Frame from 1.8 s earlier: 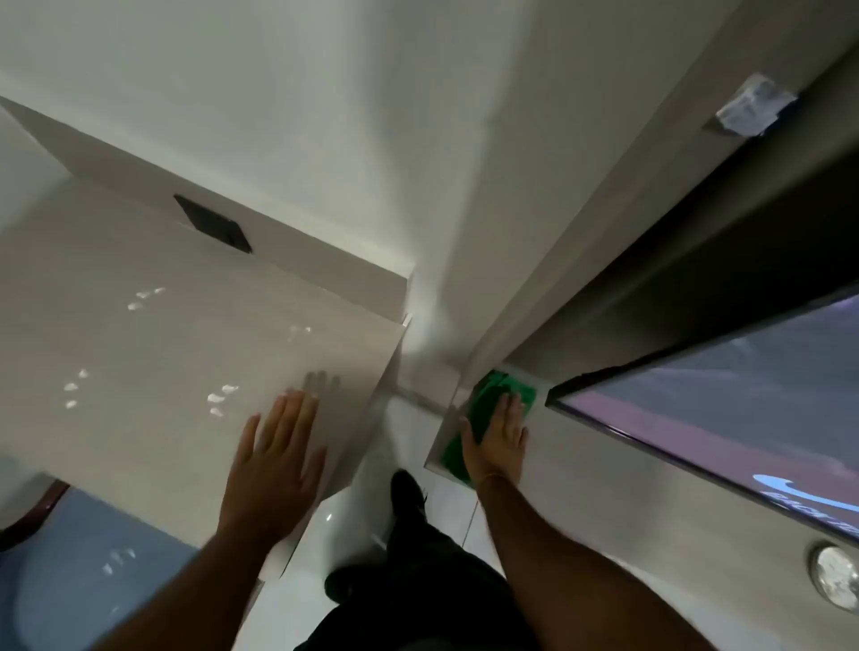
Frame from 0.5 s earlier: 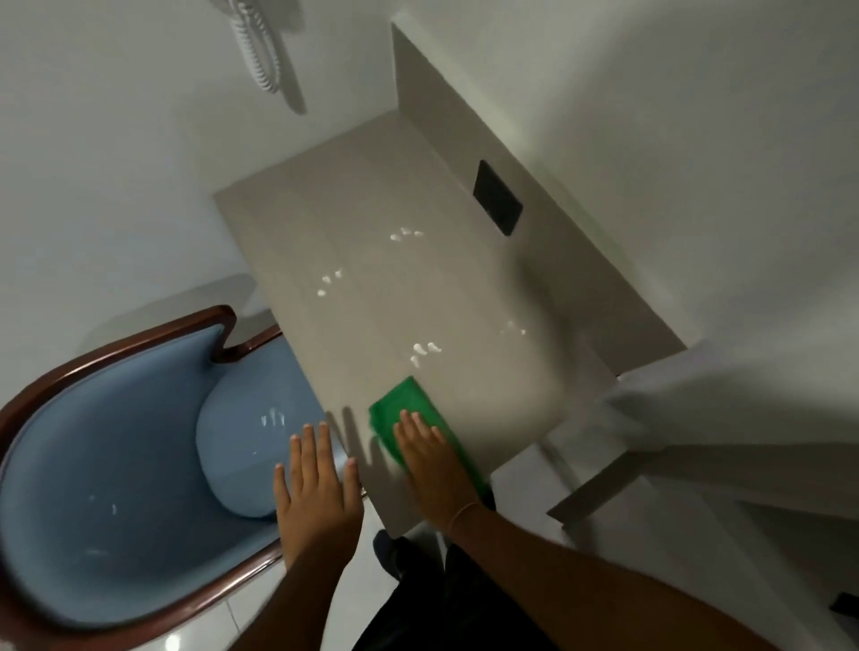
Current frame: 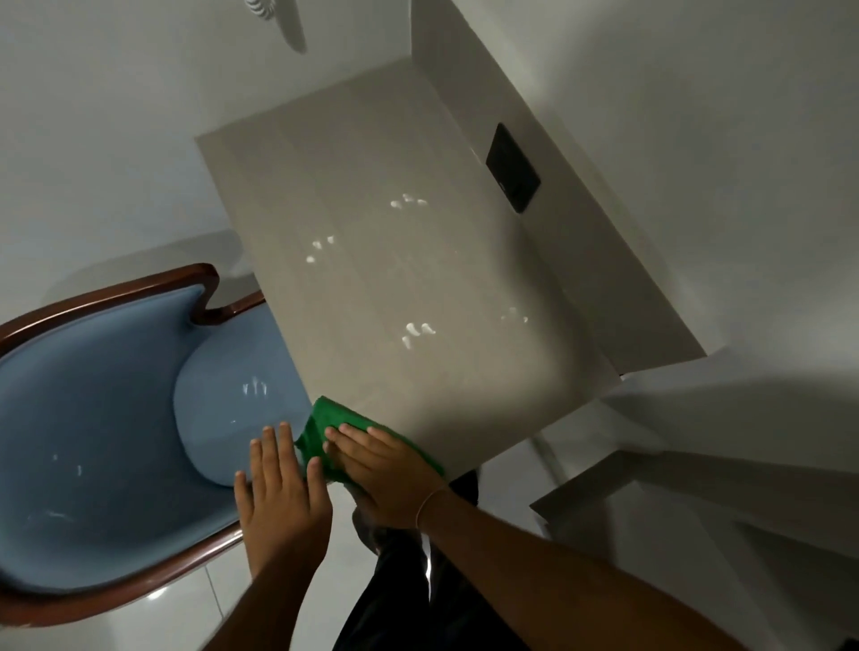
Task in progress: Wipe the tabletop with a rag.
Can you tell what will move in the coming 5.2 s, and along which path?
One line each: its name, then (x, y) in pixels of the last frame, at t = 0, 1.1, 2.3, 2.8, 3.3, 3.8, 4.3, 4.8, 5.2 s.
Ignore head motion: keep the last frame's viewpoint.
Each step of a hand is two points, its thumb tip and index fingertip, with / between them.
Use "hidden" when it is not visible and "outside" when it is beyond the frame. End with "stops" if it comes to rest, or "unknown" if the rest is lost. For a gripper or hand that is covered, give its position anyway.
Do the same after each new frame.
green rag: (352, 435) (369, 406) (288, 271) (434, 148) (542, 292) (454, 169) (391, 71) (236, 145) (212, 168)
left hand: (310, 463)/(278, 426) (345, 453)/(312, 415) (278, 336)/(251, 323) (300, 285)/(265, 274) (314, 281)/(274, 275) (307, 249)/(277, 235) (310, 250)/(274, 229) (322, 261)/(276, 232) (301, 254)/(276, 232)
right hand: (350, 484)/(332, 440) (365, 448)/(354, 402) (292, 305)/(271, 273) (432, 173)/(437, 145) (529, 310)/(550, 303) (434, 193)/(453, 168) (373, 95)/(386, 72) (216, 163)/(208, 133) (204, 181)/(192, 172)

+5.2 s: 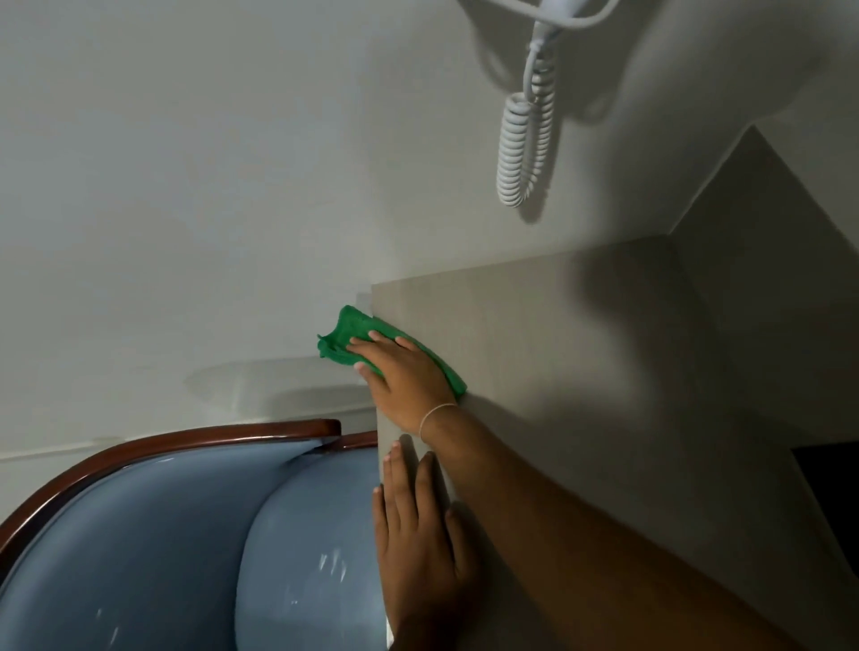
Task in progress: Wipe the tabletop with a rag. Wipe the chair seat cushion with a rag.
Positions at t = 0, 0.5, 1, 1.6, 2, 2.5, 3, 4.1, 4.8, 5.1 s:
green rag: (376, 344) (453, 489) outside (84, 587) (165, 643) outside (104, 566) outside (280, 650) (266, 600)
left hand: (450, 504)/(425, 452) (441, 537)/(416, 480) outside outside outside outside outside outside outside/(212, 613) outside/(226, 609)
right hand: (362, 363)/(353, 343) (488, 447)/(438, 435) outside/(104, 646) (40, 619)/(105, 576) (146, 643)/(181, 607) outside (63, 609)/(109, 567) outside/(346, 633) outside (280, 622)/(254, 601)

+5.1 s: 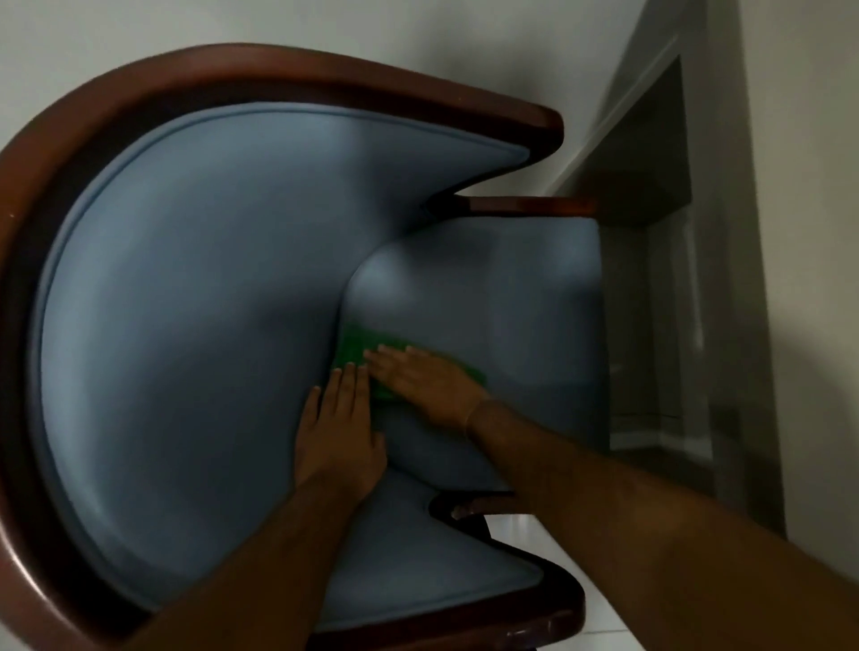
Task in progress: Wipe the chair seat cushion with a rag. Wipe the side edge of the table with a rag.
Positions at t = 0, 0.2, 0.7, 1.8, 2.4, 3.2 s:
green rag: (389, 362) (407, 286) (523, 377) (595, 345) outside outside
left hand: (378, 423)/(354, 361) (384, 410)/(362, 347) (368, 345)/(335, 294) (364, 375)/(331, 321) (756, 573)/(711, 294) outside
right hand: (409, 385)/(374, 362) (449, 319)/(417, 280) (534, 425)/(529, 380) (579, 361)/(607, 333) outside outside

